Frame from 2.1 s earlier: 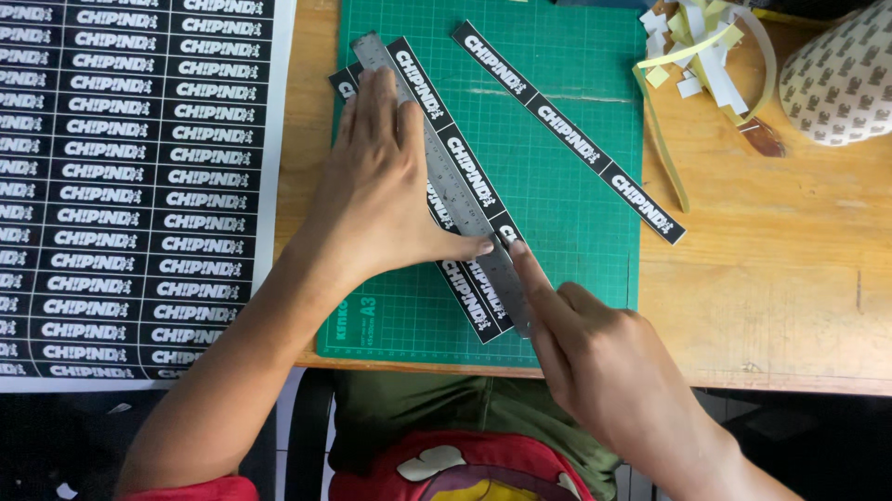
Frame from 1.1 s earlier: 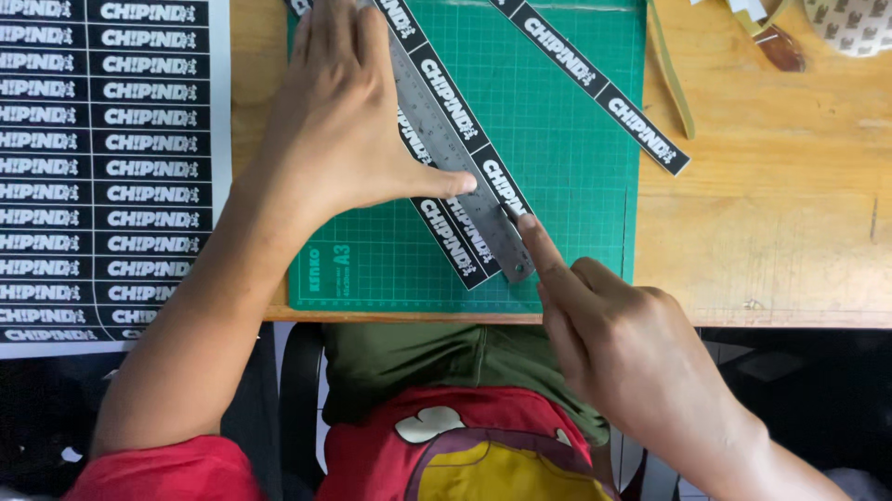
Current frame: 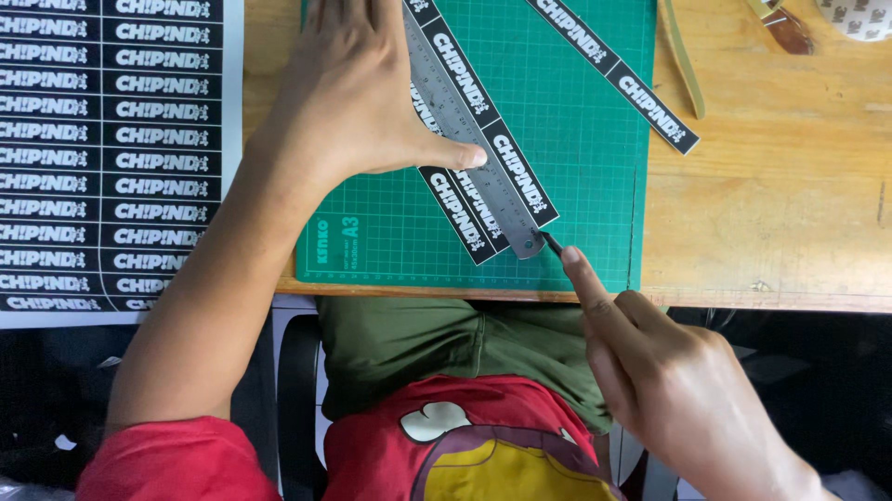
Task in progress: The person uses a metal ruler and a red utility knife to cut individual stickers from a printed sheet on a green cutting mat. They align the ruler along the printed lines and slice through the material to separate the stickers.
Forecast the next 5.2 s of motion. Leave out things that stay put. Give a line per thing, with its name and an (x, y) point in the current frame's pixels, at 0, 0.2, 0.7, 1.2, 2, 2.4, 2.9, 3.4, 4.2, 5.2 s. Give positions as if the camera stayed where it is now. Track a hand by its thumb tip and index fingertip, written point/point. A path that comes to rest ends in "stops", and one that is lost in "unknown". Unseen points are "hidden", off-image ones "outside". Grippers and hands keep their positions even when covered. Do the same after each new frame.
red utility knife: (556, 248) (619, 241) outside outside stops
black sticker strip: (460, 74) (460, 74) (460, 74) (460, 74) (460, 74) (462, 68) (465, 68) (401, 37) (588, 113) outside
left hand: (475, 160)/outside (477, 158)/outside (445, 62)/outside (437, 69)/outside (428, 71)/outside (428, 69)/outside (429, 66)/outside outside outside outside
right hand: (591, 339)/(574, 259) (644, 293)/(612, 210) (543, 4)/outside outside outside outside outside (441, 61)/(387, 18) (452, 76)/(393, 20) outside

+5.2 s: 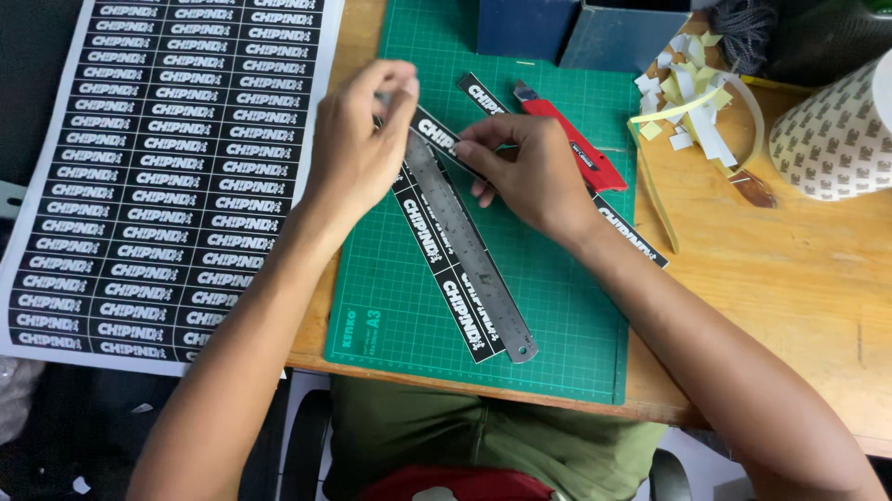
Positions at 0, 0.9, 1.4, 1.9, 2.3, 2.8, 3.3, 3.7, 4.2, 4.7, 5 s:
metal ruler: (461, 230) (461, 230) (458, 227) (445, 228) (447, 250) (446, 249) (452, 246) (452, 245) stops
black sticker strip: (481, 164) (484, 163) (493, 164) (503, 176) stops
left hand: (413, 83)/(416, 73) (411, 73)/(397, 59) (395, 141)/(396, 129) (413, 174)/(401, 138) (428, 200)/(395, 153) (427, 205)/(395, 139) (442, 221)/(404, 126) (443, 222)/(400, 119) (449, 237)/(403, 118) stops
right hand: (456, 146)/(458, 157) (486, 155)/(480, 164) (490, 175)/(494, 161) (435, 279)/(425, 229) (448, 280)/(426, 222) (454, 319)/(437, 218) (464, 308)/(445, 216) (463, 305)/(443, 215) (481, 343)/(454, 216) stops

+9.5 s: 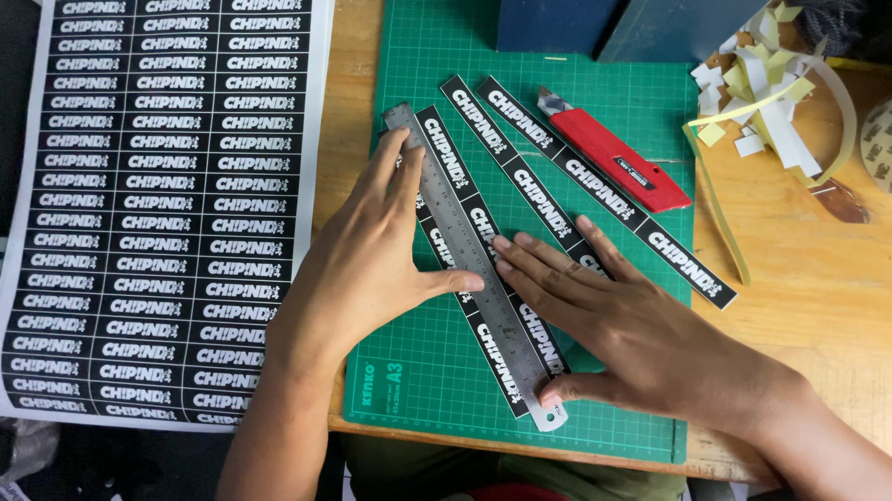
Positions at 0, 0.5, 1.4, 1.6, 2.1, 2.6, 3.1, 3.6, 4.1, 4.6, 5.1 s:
right hand: (530, 410)/(495, 265) (530, 409)/(495, 267) (529, 407)/(495, 267) (529, 407)/(494, 265) (535, 427)/(497, 262) (535, 429)/(496, 265) (535, 427)/(498, 265) (537, 427)/(498, 264) (539, 430)/(496, 264) (534, 429)/(497, 264) (545, 388)/(501, 271)

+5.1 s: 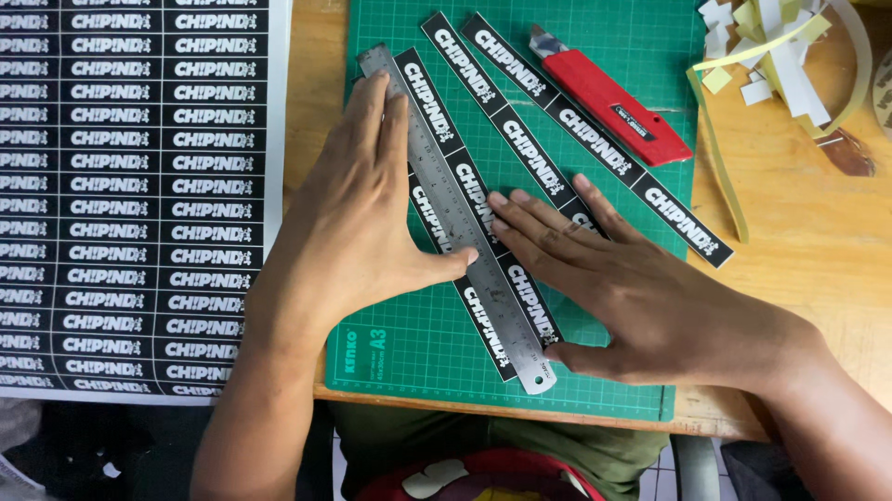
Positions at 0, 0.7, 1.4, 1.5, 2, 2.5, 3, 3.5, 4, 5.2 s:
metal ruler: (456, 218) (455, 216) (457, 227) (457, 229) (461, 232) (461, 229) (459, 228) (461, 231) stops
red utility knife: (612, 102) (612, 102) (612, 102) (612, 102) (612, 102) (612, 102) (612, 102) (612, 102) (599, 75) (414, 86)
left hand: (477, 257)/(400, 93) (484, 275)/(398, 90) (481, 273)/(407, 119) (484, 274)/(409, 113) (490, 282)/(413, 120) (484, 272)/(417, 141) (484, 287)/(420, 144) (491, 291)/(428, 136) (493, 293)/(427, 145) (493, 291)/(421, 118)
right hand: (535, 351)/(489, 230) (541, 355)/(490, 226) (522, 329)/(479, 265) (503, 326)/(474, 263) (497, 309)/(477, 267) (499, 307)/(473, 258) (508, 309)/(476, 266) (506, 327)/(478, 256) (592, 105)/(614, 71) (450, 130)/(390, 65)

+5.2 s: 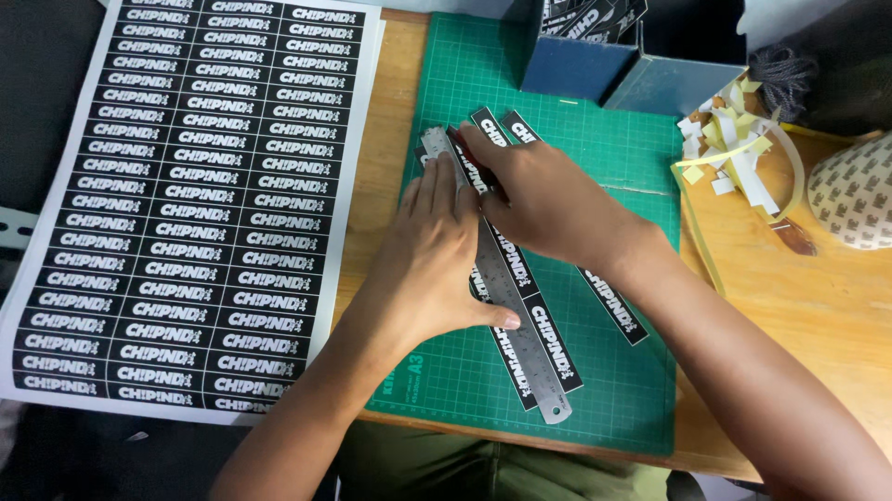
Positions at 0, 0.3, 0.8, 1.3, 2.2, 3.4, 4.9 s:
red utility knife: (471, 156) (469, 158) (475, 157) (470, 156) (464, 167) (476, 189) (511, 282)
right hand: (494, 189)/(453, 139) (494, 180)/(460, 153) (497, 184)/(468, 161) (494, 181)/(456, 137) (483, 191)/(454, 130) (507, 224)/(470, 156) (532, 317)/(504, 239)

